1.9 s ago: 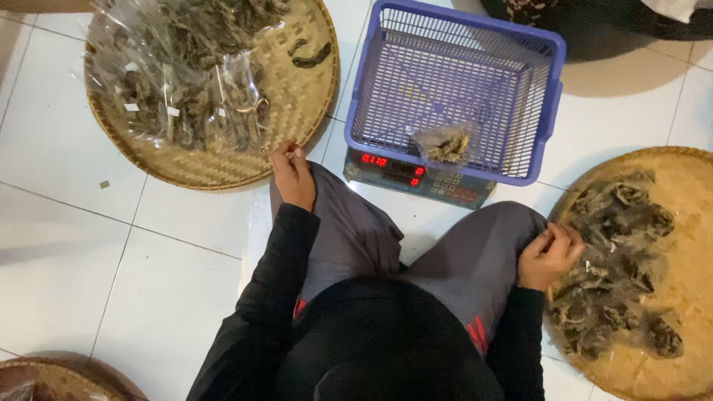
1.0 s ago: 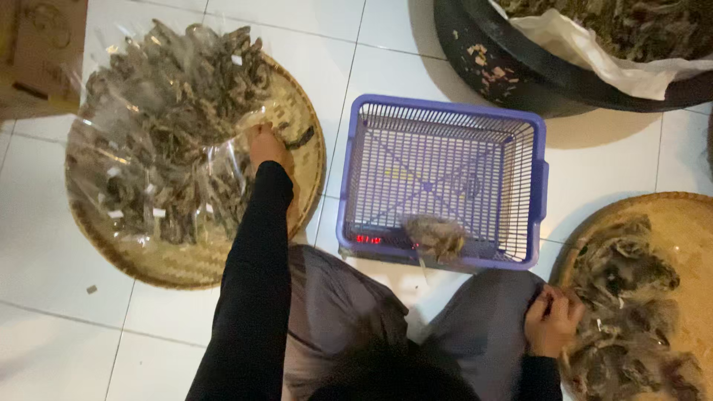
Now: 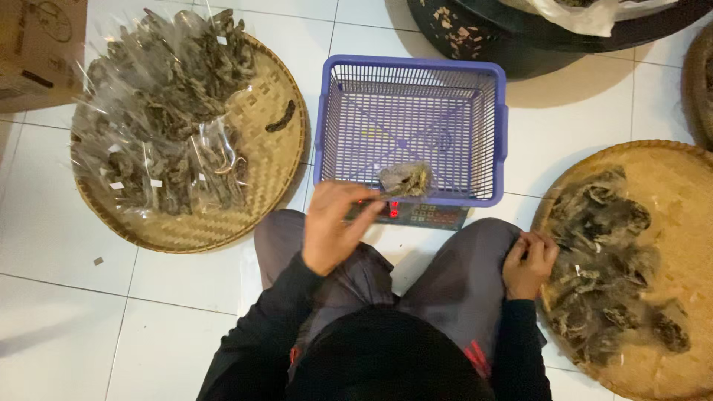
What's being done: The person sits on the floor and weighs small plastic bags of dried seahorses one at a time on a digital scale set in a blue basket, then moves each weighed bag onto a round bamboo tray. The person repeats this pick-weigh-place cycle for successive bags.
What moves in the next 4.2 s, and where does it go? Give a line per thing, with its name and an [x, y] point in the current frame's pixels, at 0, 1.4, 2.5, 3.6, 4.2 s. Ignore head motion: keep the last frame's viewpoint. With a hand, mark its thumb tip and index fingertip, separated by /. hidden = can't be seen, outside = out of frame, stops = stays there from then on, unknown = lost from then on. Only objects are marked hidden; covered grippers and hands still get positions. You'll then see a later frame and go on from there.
left hand: [378, 208]/[372, 197] [280, 196]/[273, 190] [281, 197]/[276, 193] stops
right hand: [523, 239]/[525, 234] [531, 235]/[530, 230] [533, 236]/[534, 231] [536, 237]/[538, 230] [457, 204]/[452, 181]

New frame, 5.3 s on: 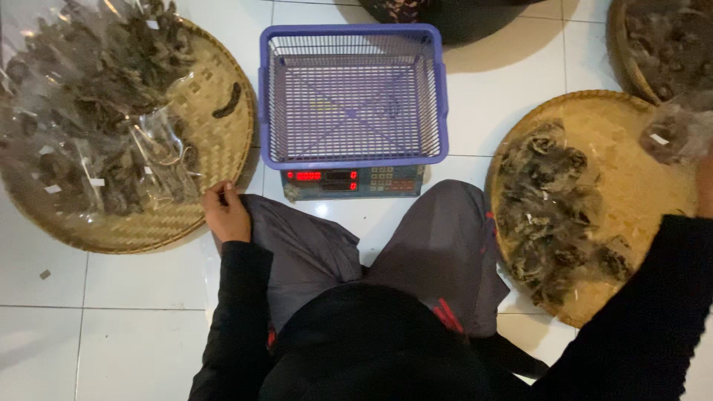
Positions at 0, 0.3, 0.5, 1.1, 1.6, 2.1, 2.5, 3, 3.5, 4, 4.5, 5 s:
small plastic bag of dried seahorses: [585, 127] [646, 122] [611, 116] [565, 138] [577, 129] stops
small plastic bag of dried seahorses: [141, 180] [141, 180] [141, 180] [141, 180] [141, 180] [141, 180] [148, 174] [140, 137] [324, 96] [348, 145] stops
left hand: [228, 182]/[226, 182] [220, 183]/[218, 183] [219, 185]/[217, 185] [237, 187]/[234, 187] [191, 167]/[182, 164] [164, 136]/[145, 116] [149, 148]/[144, 142] [109, 132]/[105, 135] [337, 98]/[336, 89] [371, 185]/[366, 165] [205, 182]/[194, 177] [218, 182]/[205, 178]

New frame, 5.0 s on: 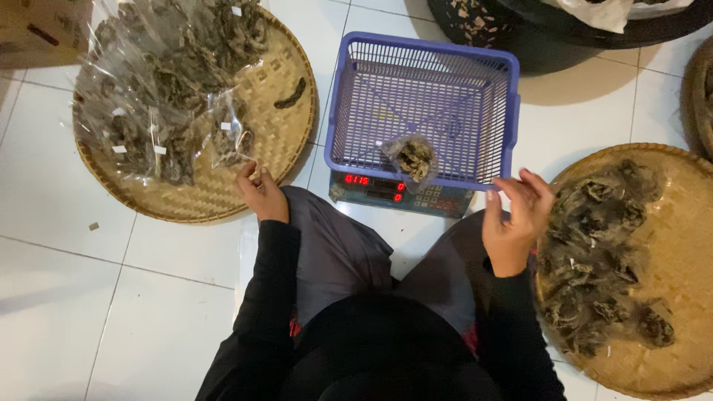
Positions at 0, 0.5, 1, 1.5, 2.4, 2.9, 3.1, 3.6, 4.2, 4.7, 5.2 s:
long dark dried seahorse piece: [292, 97] [292, 97] [292, 97] [297, 98] [354, 209] [406, 256] [399, 247] [391, 221] [388, 224] [314, 181] [306, 176]
left hand: [263, 168]/[252, 161] [267, 168]/[259, 162] [275, 155]/[271, 150] [297, 116]/[287, 99] [337, 237]/[341, 225] [403, 268]/[405, 255] [400, 263]/[399, 244] [388, 234]/[388, 224] [387, 238]/[385, 225] [318, 196]/[308, 189] [308, 187]/[298, 180]
right hand: [493, 191]/[498, 181] [449, 174]/[452, 165] [514, 172]/[517, 168] [520, 239]/[524, 234] [389, 252]/[393, 234] [422, 267]/[416, 246] [417, 258]/[411, 239] [400, 231]/[402, 210] [405, 230]/[411, 217] [449, 198]/[457, 185] [493, 200]/[499, 193]

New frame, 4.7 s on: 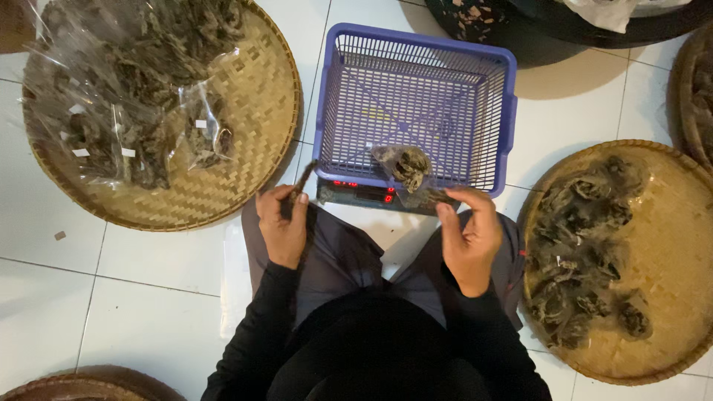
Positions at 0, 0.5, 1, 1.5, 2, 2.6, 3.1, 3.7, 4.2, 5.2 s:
long dark dried seahorse piece: [301, 184] [291, 175] [283, 170] [283, 168] [282, 165] [275, 163] [244, 152] [241, 175] stops
small plastic bag of dried seahorses: [405, 167] [405, 167] [405, 167] [405, 167] [427, 163] outside [621, 248] [635, 253] stops
small plastic bag of dried seahorses: [144, 159] [144, 159] [144, 159] [144, 159] [144, 159] [144, 159] [144, 159] [144, 159] [137, 148] [399, 121]
left hand: [305, 197]/[294, 190] [293, 185]/[283, 178] [281, 182]/[273, 179] [282, 182]/[274, 178] [278, 180]/[272, 174] [269, 177]/[259, 174] [245, 153]/[234, 152] [195, 131]/[177, 113] [160, 113]/[146, 81] [395, 130]/[402, 119]
right hand: [443, 205]/[452, 191] [486, 202]/[491, 196] [475, 213]/[488, 205] [441, 207]/[449, 196] [468, 178]/[470, 175] outside [631, 264]/[625, 267] [518, 249]/[519, 248] [515, 246]/[518, 244] [510, 238]/[512, 235]

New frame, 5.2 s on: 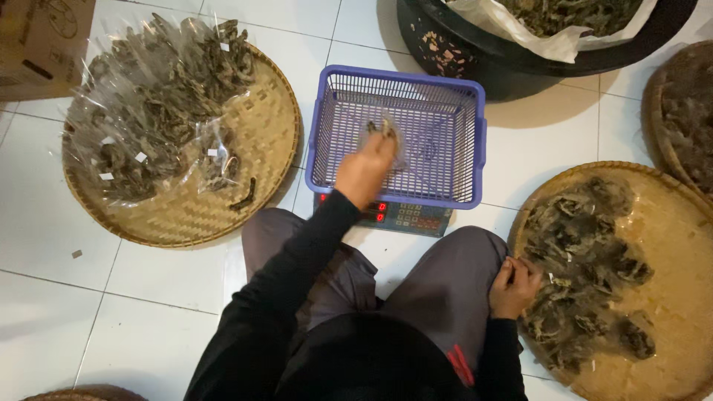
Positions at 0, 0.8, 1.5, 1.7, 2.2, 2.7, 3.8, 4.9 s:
long dark dried seahorse piece: [245, 197] [245, 197] [251, 192] [252, 191] [245, 186] [375, 263] [302, 220] hidden
small plastic bag of dried seahorses: [383, 141] [387, 182] stops
left hand: [385, 155]/[391, 145] [374, 235]/[370, 223] [255, 205]/[246, 199] [244, 197]/[235, 191] [251, 188]/[243, 186] [367, 275]/[374, 259] [293, 218]/[292, 211] [212, 200]/[208, 195]
right hand: [507, 262]/[509, 258] [512, 261]/[512, 260] [509, 227]/[513, 221] [472, 216]/[473, 208] [451, 252]/[451, 245] [386, 281]/[381, 259] [401, 210]/[406, 194] [417, 218]/[420, 200]

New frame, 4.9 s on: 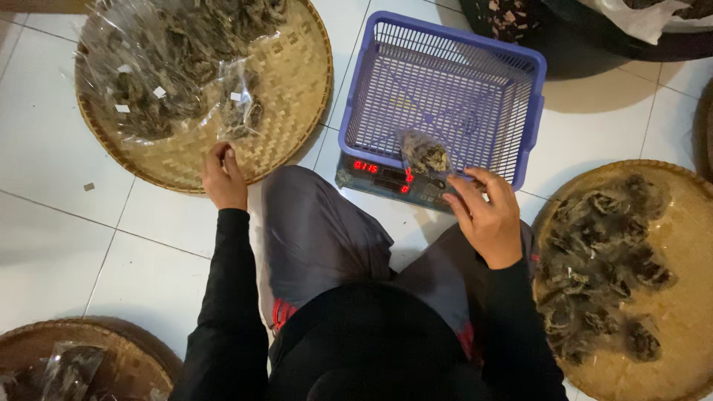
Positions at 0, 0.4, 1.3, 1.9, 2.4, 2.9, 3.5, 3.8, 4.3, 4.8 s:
small plastic bag of dried seahorses: [426, 154] [427, 155] hidden hidden hidden hidden hidden [646, 277] stops
small plastic bag of dried seahorses: [239, 106] [239, 106] [239, 106] [239, 106] [239, 106] [242, 100] [342, 71] [428, 112] [422, 157] [422, 157]
left hand: [229, 149]/[226, 142] [265, 154]/[261, 148] [258, 153]/[254, 148] [244, 159]/[237, 158] [243, 88]/[241, 66] [244, 78]/[244, 71] [319, 41]/[316, 31] [420, 101]/[425, 90] [420, 200]/[436, 181] [259, 148]/[256, 141]
right hand: [445, 195]/[453, 177] [454, 172]/[460, 165] unknown

